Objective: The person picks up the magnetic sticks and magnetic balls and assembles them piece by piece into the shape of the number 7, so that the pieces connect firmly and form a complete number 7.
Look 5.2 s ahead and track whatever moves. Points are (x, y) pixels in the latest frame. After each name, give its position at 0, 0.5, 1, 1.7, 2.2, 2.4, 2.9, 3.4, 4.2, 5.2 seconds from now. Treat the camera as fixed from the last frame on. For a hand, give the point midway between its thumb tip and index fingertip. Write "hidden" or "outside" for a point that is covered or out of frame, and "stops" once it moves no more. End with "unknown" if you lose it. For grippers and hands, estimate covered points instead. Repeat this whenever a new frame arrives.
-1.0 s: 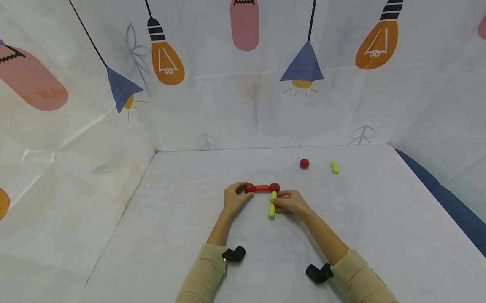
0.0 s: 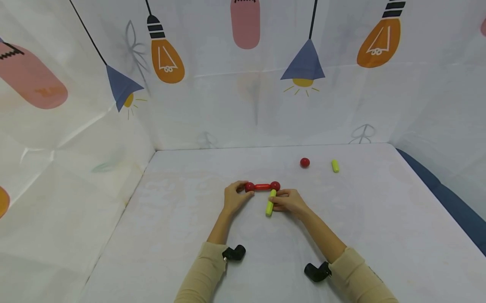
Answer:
left hand: (252, 188) (251, 187) (251, 186) (250, 184) (248, 184) (247, 186) (261, 193) (271, 196) stops
right hand: (273, 199) (274, 198) (274, 195) (273, 193) (273, 193) (273, 193) (273, 193) (275, 195) (282, 198) (335, 176)

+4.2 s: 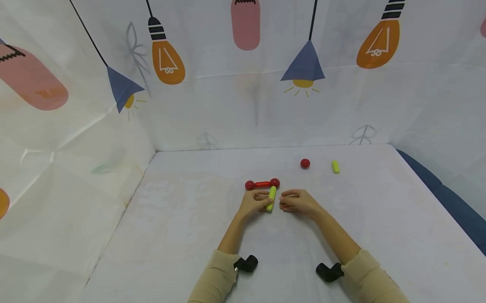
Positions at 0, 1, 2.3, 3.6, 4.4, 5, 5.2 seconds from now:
short yellow magnetic stick: (336, 167) (336, 167) (334, 166) (321, 175) (306, 191) (289, 207) (283, 211)
right hand: (283, 199) (335, 177) (341, 167) (325, 176) (307, 192) (289, 206) (283, 211)

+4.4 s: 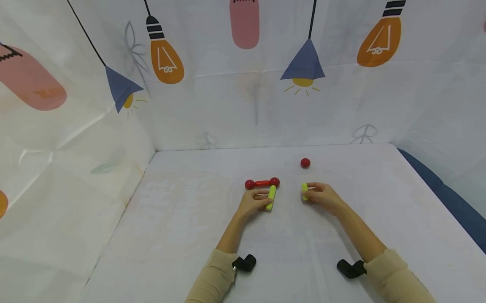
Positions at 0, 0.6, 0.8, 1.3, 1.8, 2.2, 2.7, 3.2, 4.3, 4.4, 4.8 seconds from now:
short yellow magnetic stick: (305, 191) (288, 207) (282, 211) (273, 217) (269, 216) (267, 216) (267, 215) (272, 216) (295, 192) stops
right hand: (307, 191) (289, 206) (283, 211) (273, 217) (269, 214) (268, 215) (268, 214) (273, 215) (297, 192) (297, 192) (298, 196)

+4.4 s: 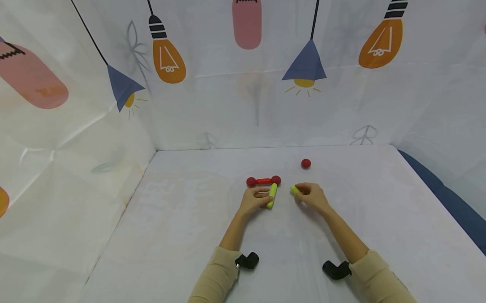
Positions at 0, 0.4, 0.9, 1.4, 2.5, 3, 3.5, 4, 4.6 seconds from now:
short yellow magnetic stick: (296, 192) (298, 195) (298, 196) (298, 195) (296, 194) (297, 196) (292, 202) (275, 215) (268, 216)
right hand: (298, 192) (299, 196) (299, 198) (307, 190) (299, 193) (301, 194) (294, 200) (276, 215) (269, 216)

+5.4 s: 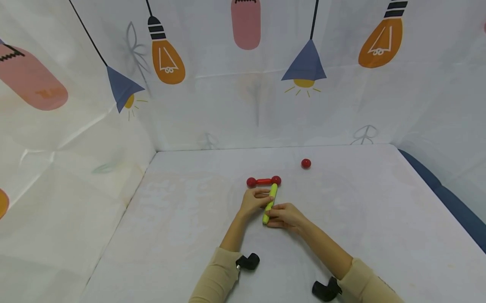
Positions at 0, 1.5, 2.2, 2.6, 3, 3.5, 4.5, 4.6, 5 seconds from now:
long yellow magnetic stick: (273, 195) (272, 189) stops
short yellow magnetic stick: (267, 215) (267, 207) stops
red magnetic ball: (306, 163) (306, 163) (306, 163) (306, 163) (306, 163) (306, 163) (298, 181) (294, 185) (282, 203)
right hand: (267, 214) (270, 209) (290, 189) (314, 170) (313, 161) (308, 161) (299, 181) (295, 186) (282, 205)

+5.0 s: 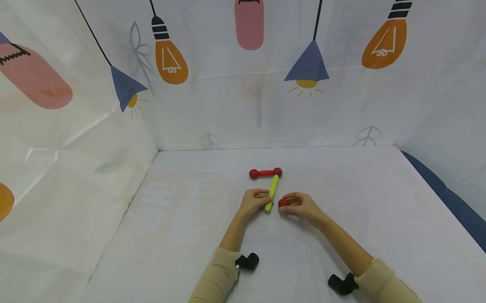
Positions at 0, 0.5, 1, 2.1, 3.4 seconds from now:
red magnetic ball: (284, 204) (274, 219) (269, 221) (266, 217) (266, 218)
right hand: (284, 205) (274, 220) (270, 224) (264, 220) (264, 220)

